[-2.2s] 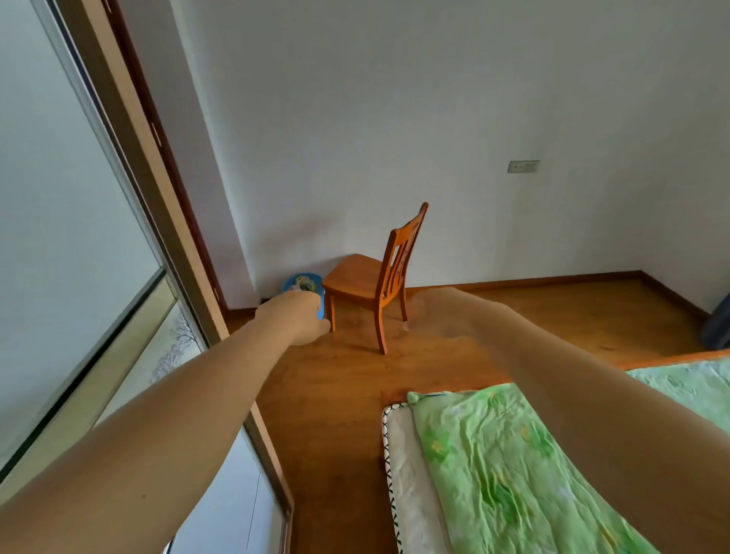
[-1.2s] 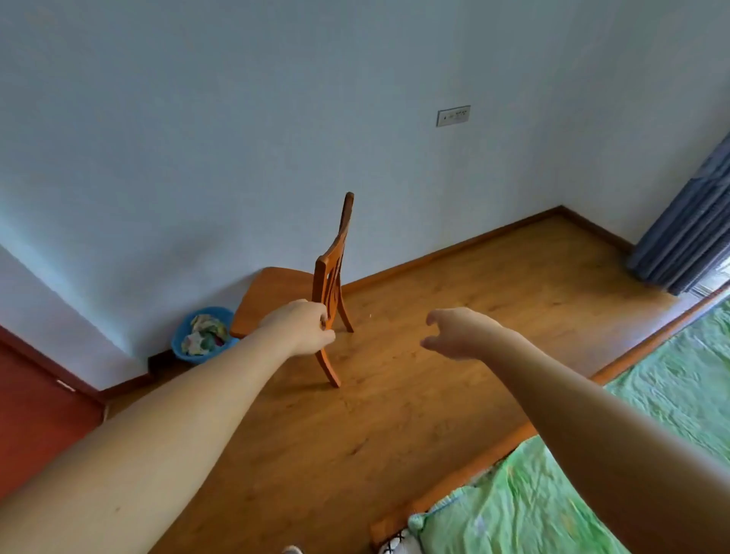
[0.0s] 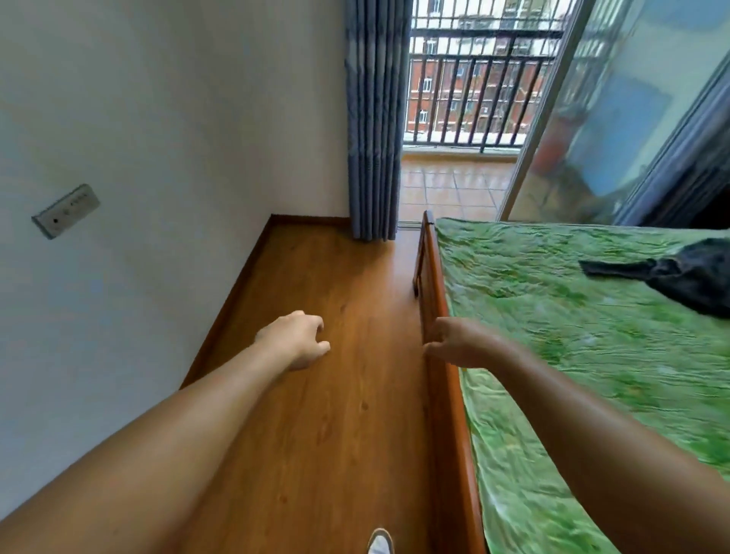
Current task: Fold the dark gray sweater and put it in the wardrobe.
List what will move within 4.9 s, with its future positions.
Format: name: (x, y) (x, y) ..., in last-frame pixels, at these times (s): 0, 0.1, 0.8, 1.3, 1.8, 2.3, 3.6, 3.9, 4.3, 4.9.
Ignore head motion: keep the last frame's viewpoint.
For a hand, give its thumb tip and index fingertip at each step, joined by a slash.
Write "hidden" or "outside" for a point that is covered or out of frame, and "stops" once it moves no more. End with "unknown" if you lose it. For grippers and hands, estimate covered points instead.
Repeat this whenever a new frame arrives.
dark gray sweater: (698, 276) (698, 276) (698, 276) (698, 276) (698, 276) (698, 276) (698, 276) (698, 276) (698, 276) outside
left hand: (332, 340)/(323, 322) (354, 305)/(346, 290) (366, 160)/(365, 158) (398, 126)/(393, 128) (436, 101)/(433, 102) (460, 97)/(459, 97) (662, 159)/(673, 167) (688, 183)/(696, 193) (670, 233)/(679, 245) (690, 252)/(707, 261)
right hand: (422, 347)/(432, 334) (437, 317)/(448, 308) (414, 174)/(425, 174) (430, 143)/(439, 146) (461, 113)/(470, 116) (483, 108)/(490, 113) (646, 171)/(646, 167) (668, 188)/(666, 199) (661, 238)/(660, 253) (695, 247)/(694, 237)

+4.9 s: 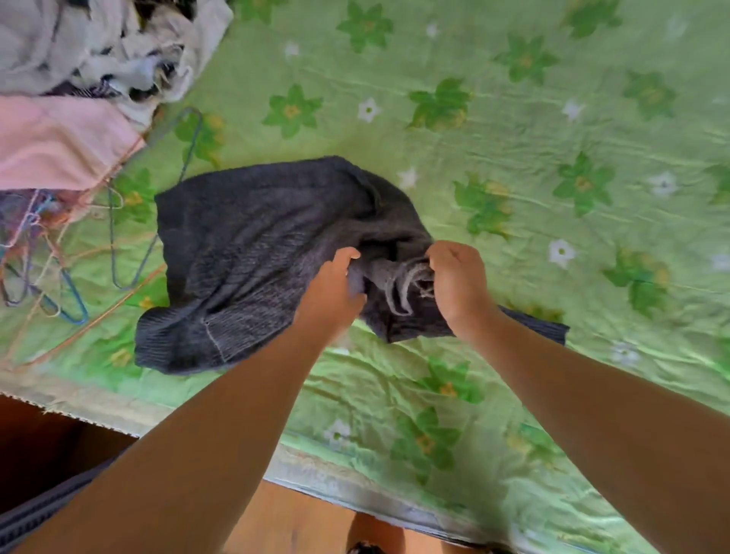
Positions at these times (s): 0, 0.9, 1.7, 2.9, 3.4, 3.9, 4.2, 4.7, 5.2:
dark gray sweater: (291, 254) outside outside outside hidden outside (589, 256) (544, 276) (545, 274)

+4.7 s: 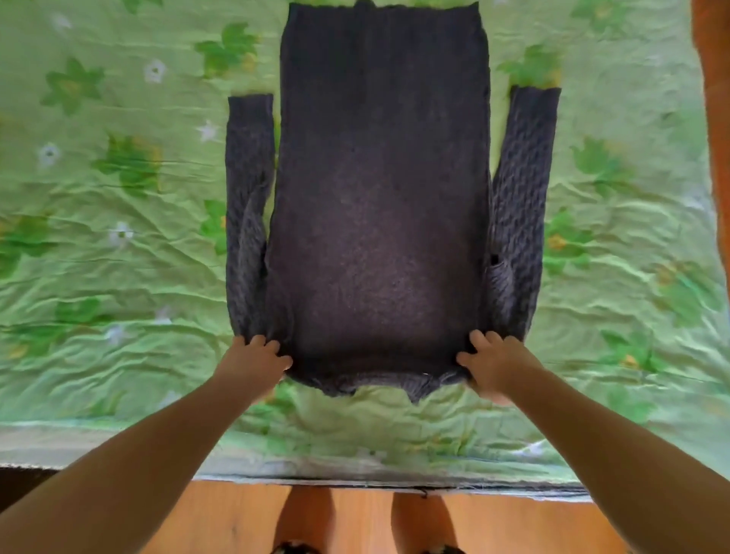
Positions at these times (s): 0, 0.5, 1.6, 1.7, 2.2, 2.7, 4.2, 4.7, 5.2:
dark gray sweater: (382, 206) (380, 202) (386, 192) (383, 186) (373, 191) (379, 195) (350, 192) (319, 170) (368, 199)
left hand: (283, 373)/(285, 359) (384, 304)/(388, 290) (478, 209)/(498, 203) (451, 189)/(469, 185) (404, 228)/(382, 211) (445, 331)/(442, 331) (256, 285)/(244, 279) (298, 259)/(278, 213) (313, 261)/(309, 230)
right hand: (459, 379)/(459, 357) (513, 275)/(533, 265) (510, 113)/(516, 112) (483, 60)/(485, 57) (441, 224)/(450, 225) (487, 273)/(500, 272) (241, 206)/(222, 192) (251, 150)/(233, 151) (371, 154)/(380, 150)

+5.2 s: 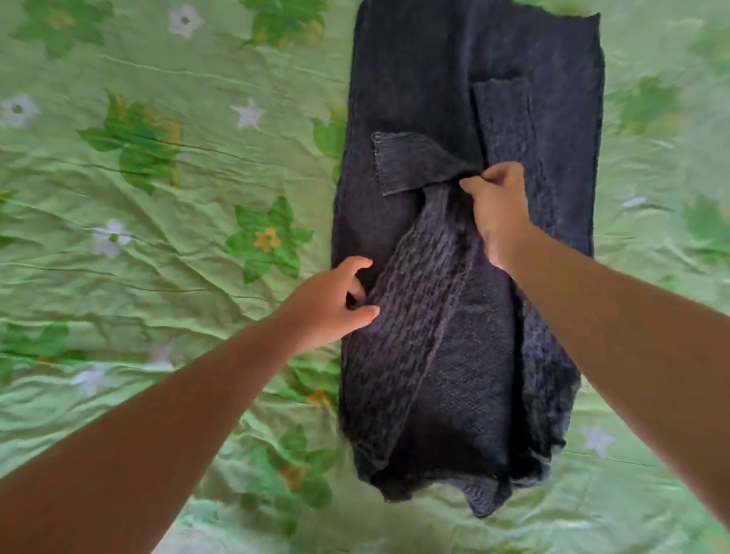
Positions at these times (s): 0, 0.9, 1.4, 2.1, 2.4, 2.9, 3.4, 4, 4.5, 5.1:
dark gray sweater: (456, 240) (457, 238) (461, 222) (467, 220) (467, 220) (482, 234) (492, 199) (479, 182) (469, 291) (468, 294)
left hand: (377, 310)/(371, 266) (413, 182)/(415, 164) (434, 115)/(447, 95) (419, 291)/(406, 242) (414, 343)/(398, 291) (332, 466)/(363, 411) (367, 229)/(360, 207) (358, 293)/(376, 258) (356, 455)/(364, 406) (364, 315)/(363, 312)
right hand: (466, 181)/(481, 179) (456, 118)/(443, 121) (513, 100)/(535, 94) (491, 289)/(514, 253) (481, 357)/(505, 314) (541, 480)/(526, 434) (624, 275)/(653, 230) (556, 313)/(547, 289) (549, 469)/(536, 429) (575, 356)/(581, 355)

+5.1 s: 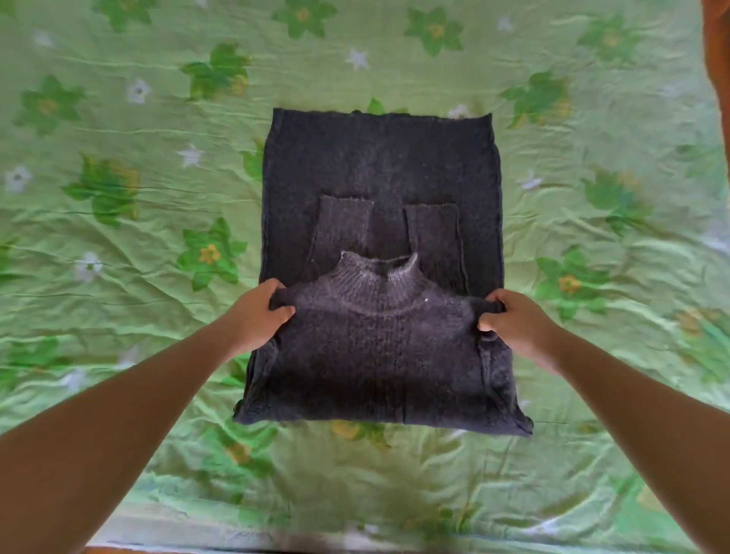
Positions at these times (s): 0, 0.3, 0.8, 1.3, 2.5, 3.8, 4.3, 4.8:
dark gray sweater: (381, 280) (384, 254) (382, 228) (383, 229) (382, 283) (369, 295) (440, 275) (454, 276)
left hand: (290, 307)/(288, 304) (273, 235)/(282, 221) (314, 227)/(303, 189) (297, 343)/(315, 285) (347, 255)/(320, 214) (296, 368)/(276, 346) (504, 363)/(482, 333) (508, 345)/(493, 308)
right hand: (483, 325)/(486, 323) (504, 247)/(495, 236) (447, 233)/(461, 198) (475, 330)/(442, 287) (401, 268)/(418, 224) (314, 219)/(292, 213) (485, 187)/(452, 174) (472, 201)/(463, 183)

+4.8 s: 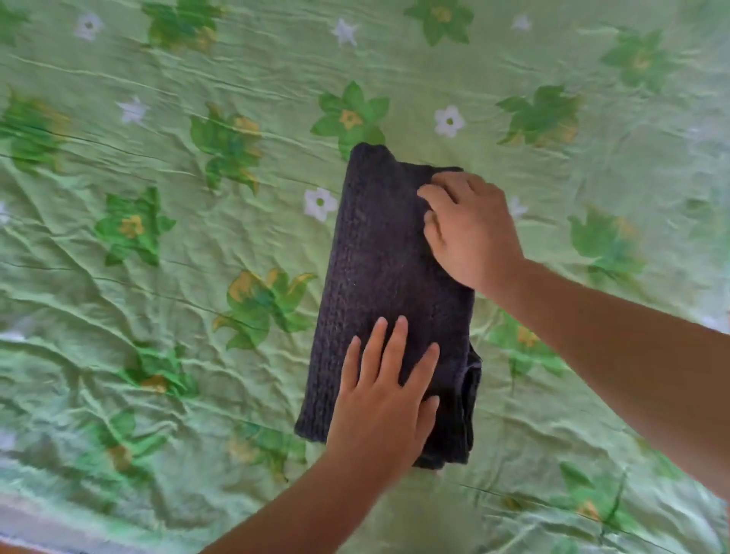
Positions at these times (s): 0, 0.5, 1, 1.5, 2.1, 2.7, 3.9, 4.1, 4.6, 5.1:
dark gray sweater: (394, 303) (389, 308) (396, 304) (383, 317) (323, 293) hidden hidden hidden hidden hidden
left hand: (432, 397)/(428, 349) (417, 406)/(407, 347) (382, 386)/(327, 341) (279, 385)/(264, 351) (220, 283)/(205, 263) unknown
right hand: (431, 220)/(427, 197) (368, 261)/(374, 215) (366, 200)/(389, 160) (442, 247)/(444, 244) (405, 317)/(414, 291) unknown

